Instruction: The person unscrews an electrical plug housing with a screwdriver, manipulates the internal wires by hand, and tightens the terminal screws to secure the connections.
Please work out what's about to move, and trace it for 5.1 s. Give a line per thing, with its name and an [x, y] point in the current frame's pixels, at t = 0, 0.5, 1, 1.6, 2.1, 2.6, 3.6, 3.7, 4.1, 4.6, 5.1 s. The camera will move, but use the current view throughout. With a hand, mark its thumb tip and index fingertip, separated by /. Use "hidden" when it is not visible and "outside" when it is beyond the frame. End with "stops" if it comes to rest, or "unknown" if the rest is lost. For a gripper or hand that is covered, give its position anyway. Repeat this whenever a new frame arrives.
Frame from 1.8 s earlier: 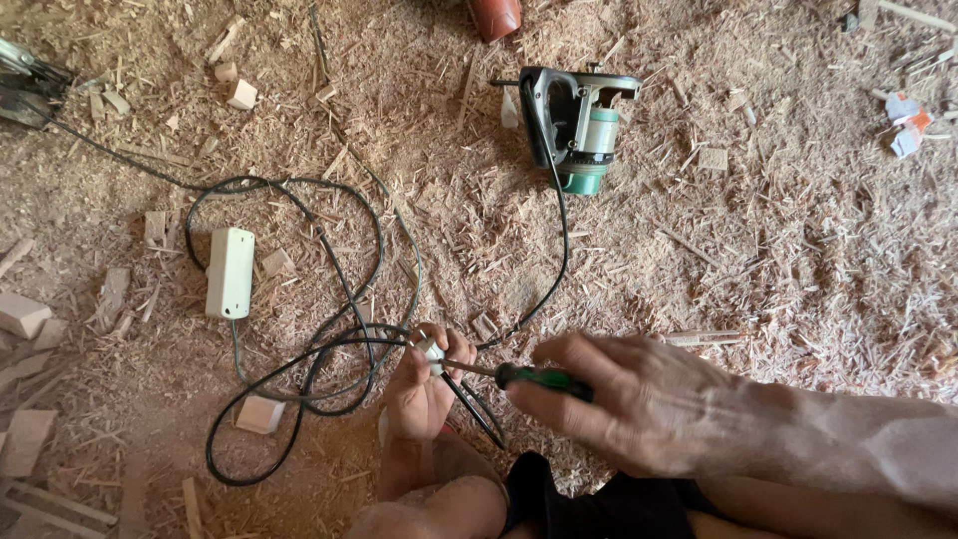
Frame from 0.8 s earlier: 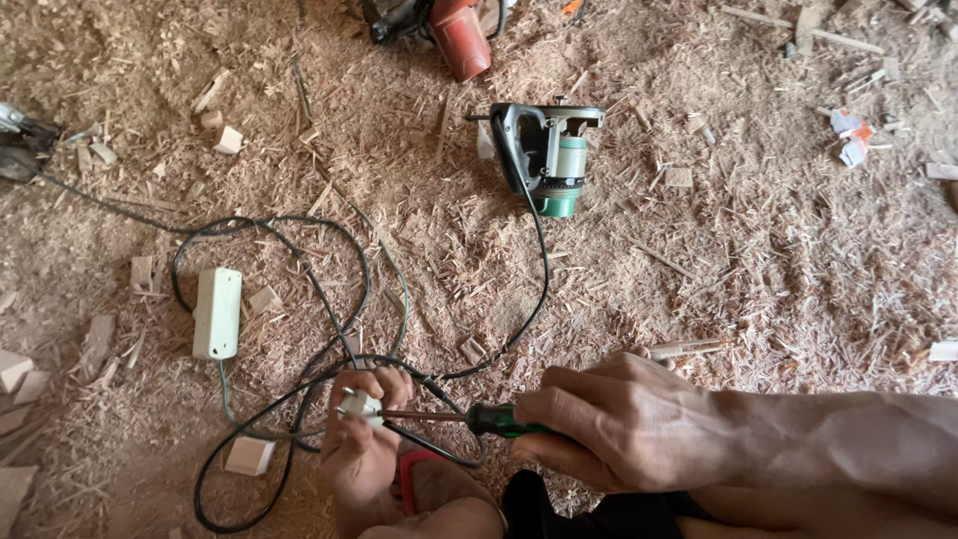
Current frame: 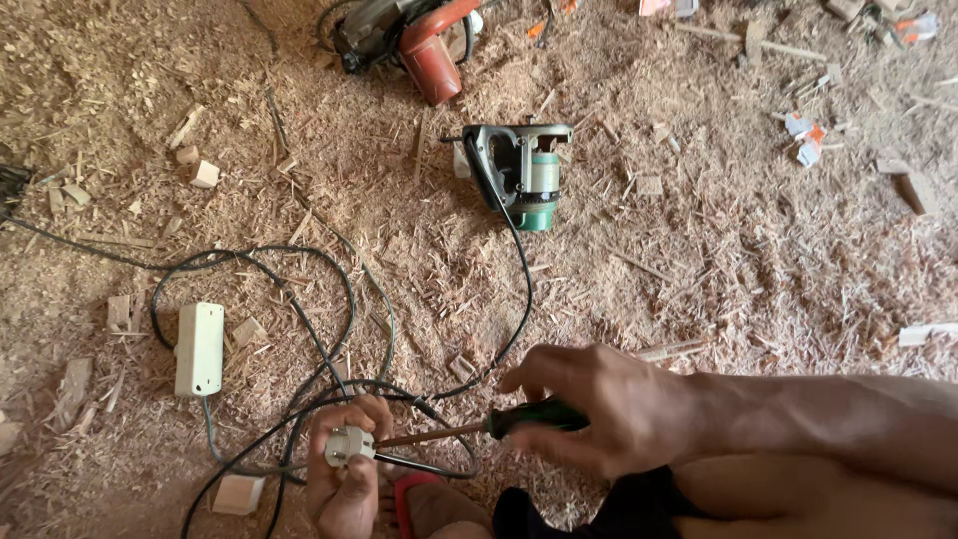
screwdriver with green and black handle: [497, 424] [496, 420] [483, 453] [463, 445] [441, 481] [438, 474] [421, 489] [430, 487] [435, 482] [419, 463] [442, 444]
white electrical plug on black cord: [349, 446] [340, 457] [323, 464] [328, 444] [301, 481] [310, 473] [285, 510] [280, 517] [287, 501] [281, 501] [280, 506]
left hand: [357, 455]/[364, 420] [364, 463]/[364, 434] [313, 460]/[337, 450] [322, 420]/[335, 423] [296, 444]/[309, 458] [290, 447]/[318, 464] [261, 494]/[269, 485] [276, 494]/[272, 493] [301, 464]/[299, 477] [239, 520]/[285, 482] [221, 524]/[282, 487]
right hand: [524, 434]/[505, 392] [524, 443]/[502, 393] [498, 476]/[480, 444] [483, 454]/[473, 445] [462, 477]/[450, 467] [482, 493]/[441, 473] [438, 505]/[427, 475] [454, 512]/[432, 463] [484, 507]/[443, 476] [477, 507]/[437, 450] [456, 430]/[454, 426]

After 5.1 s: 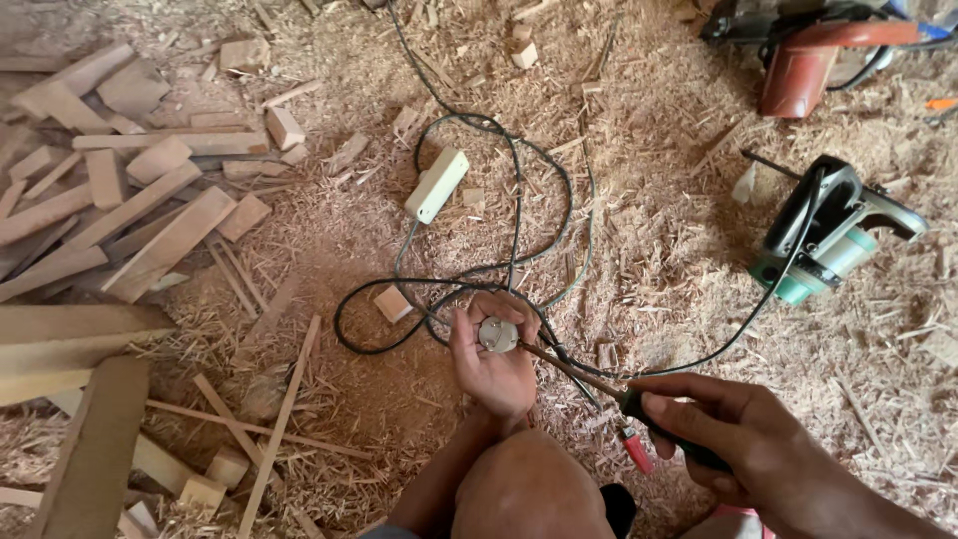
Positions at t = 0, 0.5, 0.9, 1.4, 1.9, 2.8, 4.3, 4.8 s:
screwdriver with green and black handle: [630, 401] [624, 309] [509, 269] [34, 269] outside hidden hidden hidden
white electrical plug on black cord: [498, 335] [544, 356] [534, 304] [524, 325] [467, 422] [540, 246] [561, 242] [564, 248]
cream power strip: [436, 186] [436, 186] [436, 186] [436, 186] [436, 186] [436, 186] [557, 251] [563, 247]
left hand: [459, 313]/[508, 324] [539, 330]/[563, 339] [507, 266]/[547, 263] [72, 269]/[41, 286] outside [523, 320]/[536, 299] [540, 287]/[529, 248] [544, 289]/[534, 245]
right hand: [661, 403]/[645, 397] [645, 361]/[643, 297] [572, 316]/[567, 259] [547, 348]/[528, 320] [498, 453]/[457, 422] [564, 262]/[550, 242] [553, 259]/[560, 248] [567, 275]/[554, 255]

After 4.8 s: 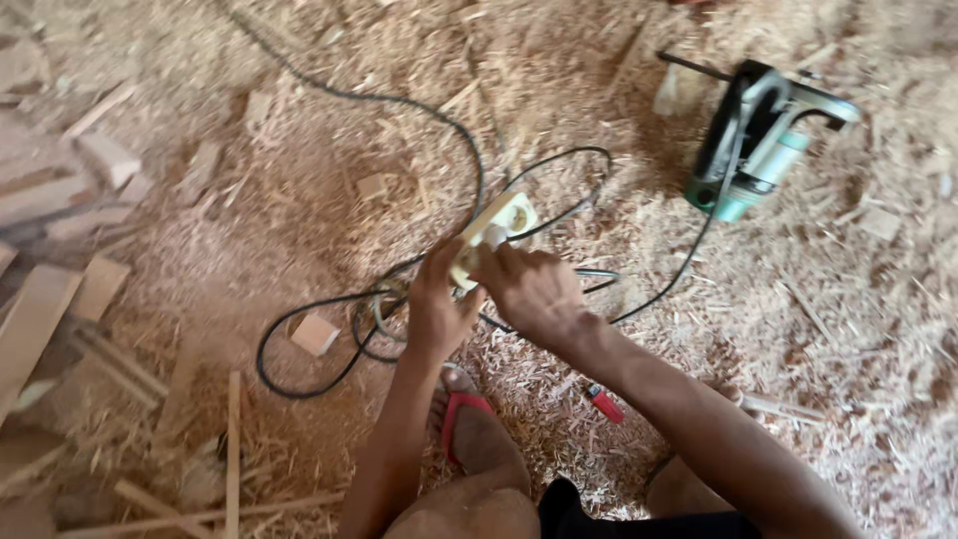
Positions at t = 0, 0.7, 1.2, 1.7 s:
white electrical plug on black cord: [493, 238] [483, 238] [445, 215] [445, 215]
cream power strip: [491, 237] [489, 236] [445, 211] [448, 222]
left hand: [481, 286]/[456, 243] [493, 262]/[467, 232] [445, 256]/[407, 229] [443, 259]/[415, 242]
right hand: [504, 269]/[483, 247] [502, 230]/[496, 231] [773, 147]/[789, 137] [760, 145]/[779, 129]

